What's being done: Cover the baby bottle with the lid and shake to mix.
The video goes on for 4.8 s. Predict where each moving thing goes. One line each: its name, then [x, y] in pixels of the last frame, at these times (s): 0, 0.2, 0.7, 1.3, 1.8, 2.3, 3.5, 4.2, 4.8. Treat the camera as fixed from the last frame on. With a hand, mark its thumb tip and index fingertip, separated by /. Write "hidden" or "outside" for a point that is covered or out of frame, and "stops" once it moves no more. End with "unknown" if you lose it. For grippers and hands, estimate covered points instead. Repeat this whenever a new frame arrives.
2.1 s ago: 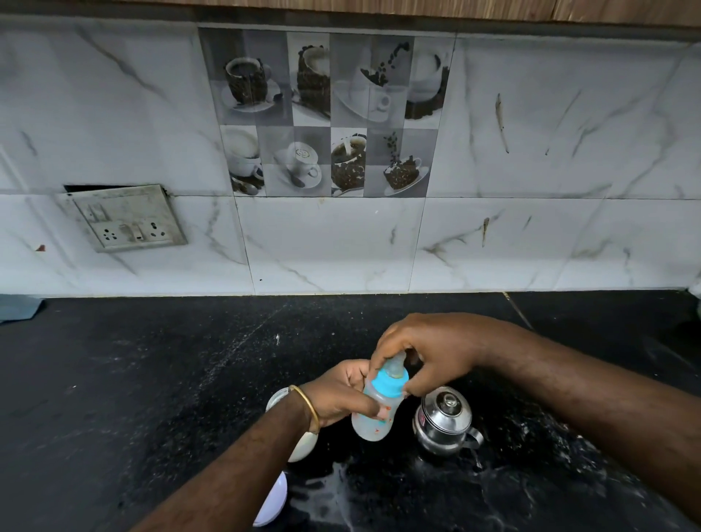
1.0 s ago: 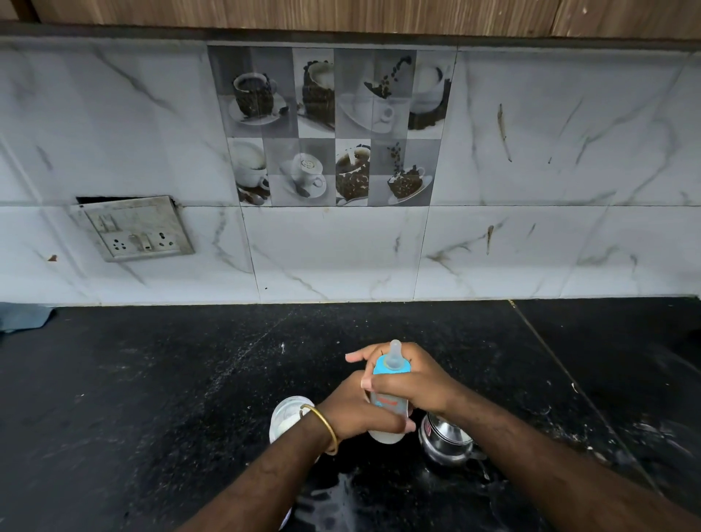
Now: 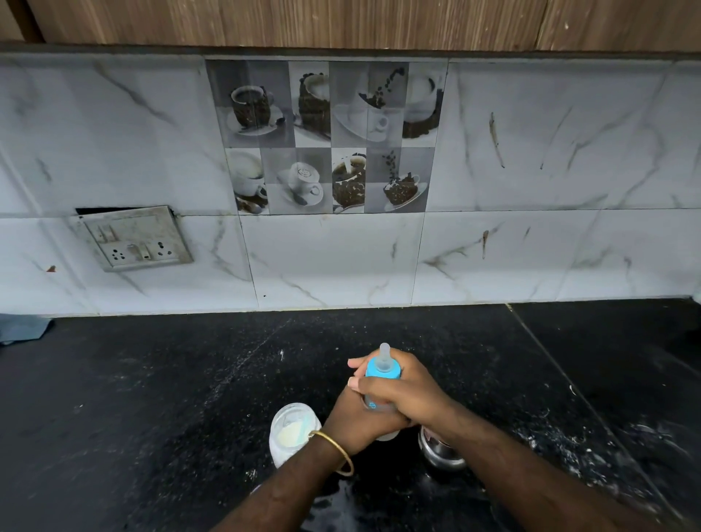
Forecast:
baby bottle with blue nipple cap: [382, 392] [386, 388] [377, 376] [378, 393] [382, 395] [422, 331] [409, 329] [425, 321] [423, 318]
left hand: [406, 414]/[405, 388] [400, 415]/[401, 389] [394, 400]/[381, 373] [398, 443]/[370, 366] [386, 417]/[359, 354] [349, 370]/[359, 362] [368, 388]/[362, 372] [358, 388]/[361, 375] [350, 380]/[356, 361]
right hand: [353, 384]/[358, 377] [357, 376]/[364, 375] [352, 384]/[374, 312] [356, 402]/[377, 335] [356, 394]/[376, 328] [403, 329]/[454, 287] [399, 318]/[438, 278] [411, 311]/[461, 281] [415, 310]/[461, 283]

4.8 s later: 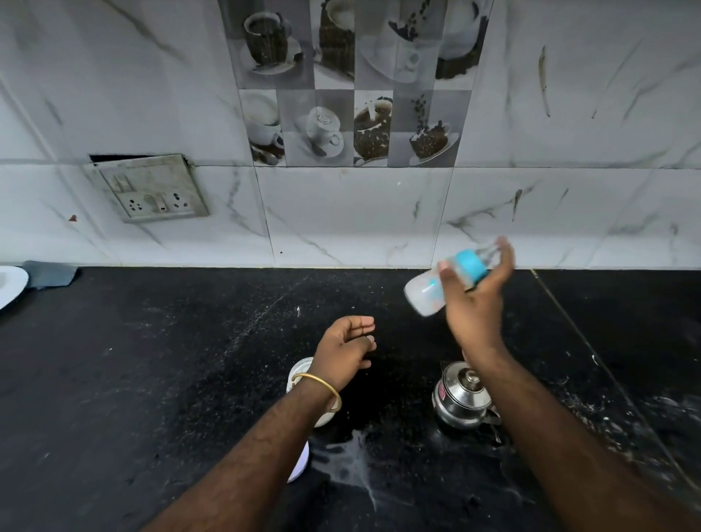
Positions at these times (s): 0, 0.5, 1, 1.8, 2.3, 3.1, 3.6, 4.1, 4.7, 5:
baby bottle with blue nipple cap: [448, 280] [413, 322] [436, 287] [412, 311] [425, 275] [400, 333] [421, 258] [392, 328] [424, 261] [425, 258]
left hand: [368, 338]/[375, 320] [370, 336]/[371, 319] [370, 337]/[373, 321] [367, 333]/[370, 319] [371, 331]/[370, 316] [365, 325]/[370, 311] stops
right hand: [440, 271]/[493, 244] [398, 310]/[426, 267] [423, 279]/[475, 241] [397, 306]/[423, 254] [408, 276]/[454, 228] [384, 330]/[397, 277] [405, 264]/[452, 214] [377, 326]/[392, 270] [406, 269]/[455, 217] [411, 260]/[464, 209]

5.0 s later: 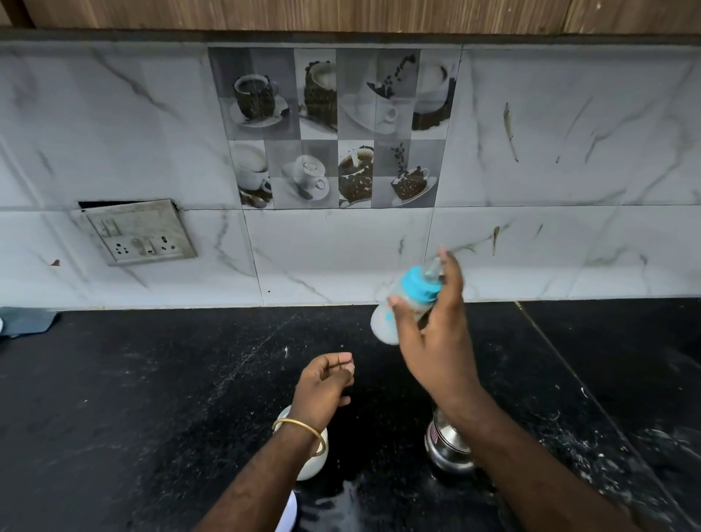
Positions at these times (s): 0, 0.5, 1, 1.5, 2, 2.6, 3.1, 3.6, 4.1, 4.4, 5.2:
baby bottle with blue nipple cap: [407, 302] [379, 376] [389, 335] [377, 354] [387, 335] [389, 369] [400, 337] [405, 346] [401, 353] [409, 324] [387, 370]
right hand: [395, 304]/[442, 255] [366, 377]/[372, 320] [379, 332]/[404, 279] [366, 353]/[385, 298] [376, 332]/[406, 280] [373, 364]/[387, 311] [392, 335]/[422, 287] [401, 339]/[428, 294] [396, 342]/[426, 298] [400, 323]/[436, 278] [376, 370]/[381, 317]

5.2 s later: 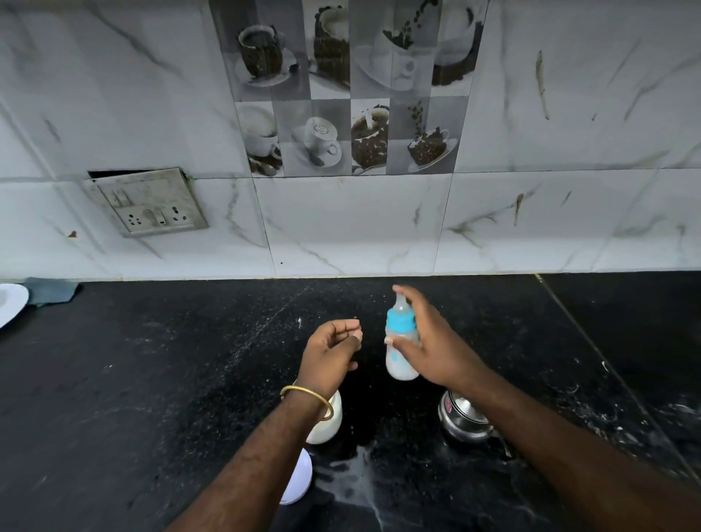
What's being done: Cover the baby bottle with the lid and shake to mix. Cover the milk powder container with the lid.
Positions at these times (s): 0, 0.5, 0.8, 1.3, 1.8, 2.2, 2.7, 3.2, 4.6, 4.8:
baby bottle with blue nipple cap: [402, 340] [450, 274] [432, 309] [398, 370] stops
round lavender container lid: [296, 477] [296, 477] [296, 477] [296, 477] [296, 477] [296, 477] [296, 477] [298, 484] [318, 387] [317, 393]
left hand: [356, 336]/[360, 323] [353, 333]/[357, 321] [358, 336]/[362, 325] [354, 334]/[357, 322] [342, 329]/[348, 318] [327, 333]/[332, 325] [270, 347]/[274, 341] [230, 376]/[233, 367] [324, 436]/[278, 366] [324, 436]/[282, 365]
right hand: [390, 340]/[396, 287] [437, 277]/[486, 241] [425, 308]/[463, 269] [390, 367]/[405, 313] [390, 372]/[408, 321] [385, 382]/[414, 323] [286, 471]/[273, 445] [319, 500]/[265, 469] [306, 420]/[301, 353] [321, 419]/[288, 382]

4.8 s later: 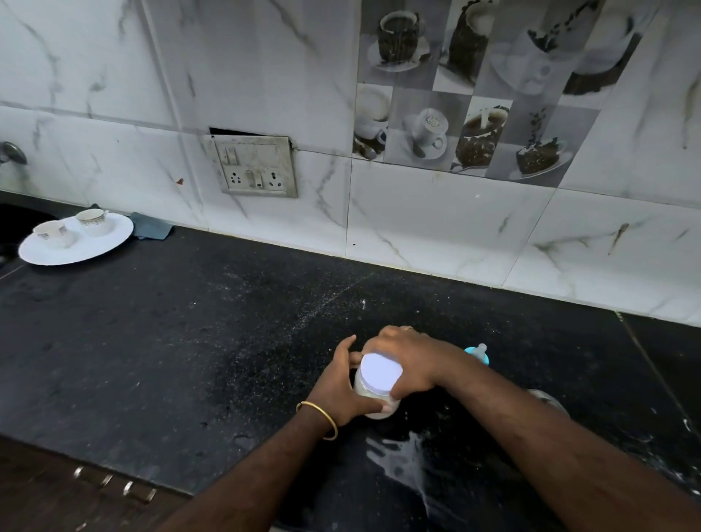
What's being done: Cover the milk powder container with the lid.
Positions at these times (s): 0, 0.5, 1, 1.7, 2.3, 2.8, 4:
left hand: [391, 412]/[355, 338] [390, 414]/[357, 340] [389, 414]/[357, 340] [390, 416]/[365, 350] [397, 392]/[384, 335] [407, 392]/[389, 339] [407, 394]/[390, 339]
right hand: [390, 396]/[363, 354] [394, 403]/[365, 350] [380, 404]/[369, 340] [375, 394]/[370, 351] [521, 393]/[543, 359] [506, 412]/[530, 391] [499, 409]/[527, 386]

